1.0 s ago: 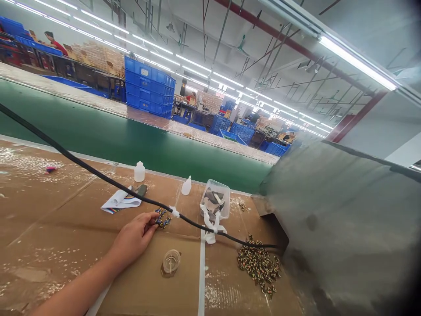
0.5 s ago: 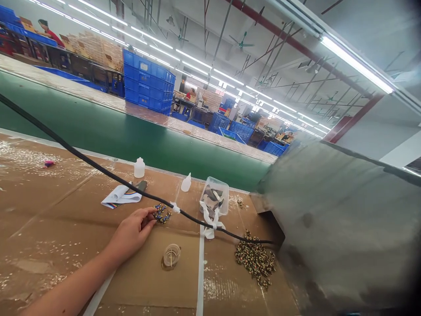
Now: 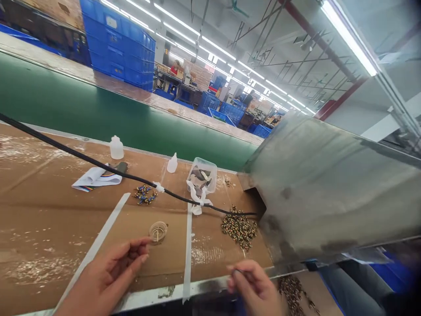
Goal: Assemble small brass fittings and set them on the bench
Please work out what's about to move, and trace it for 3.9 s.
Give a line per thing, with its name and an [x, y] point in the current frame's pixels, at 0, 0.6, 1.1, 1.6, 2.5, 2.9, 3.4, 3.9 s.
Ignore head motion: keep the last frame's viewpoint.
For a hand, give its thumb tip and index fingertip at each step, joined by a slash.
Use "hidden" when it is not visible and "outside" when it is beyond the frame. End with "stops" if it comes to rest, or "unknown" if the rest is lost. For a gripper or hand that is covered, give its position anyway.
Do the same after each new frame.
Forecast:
small blue and brass fitting: hidden [156, 259] [148, 259] [138, 246] stops
thin wooden toothpick: [157, 234] [157, 234] [157, 234] [157, 236] [158, 240] [151, 244] [151, 247] [166, 231]
left hand: [143, 259]/[146, 243] [151, 265]/[160, 260] [147, 264]/[149, 259] [140, 249]/[141, 245] [141, 251]/[143, 246] stops
right hand: [232, 280]/[233, 278] [157, 261]/[160, 262] [153, 268]/[145, 267] [161, 243]/[156, 237] [173, 234]/[167, 241] [165, 242]/[159, 245] [164, 248]/[157, 249] [174, 232]/[170, 232]

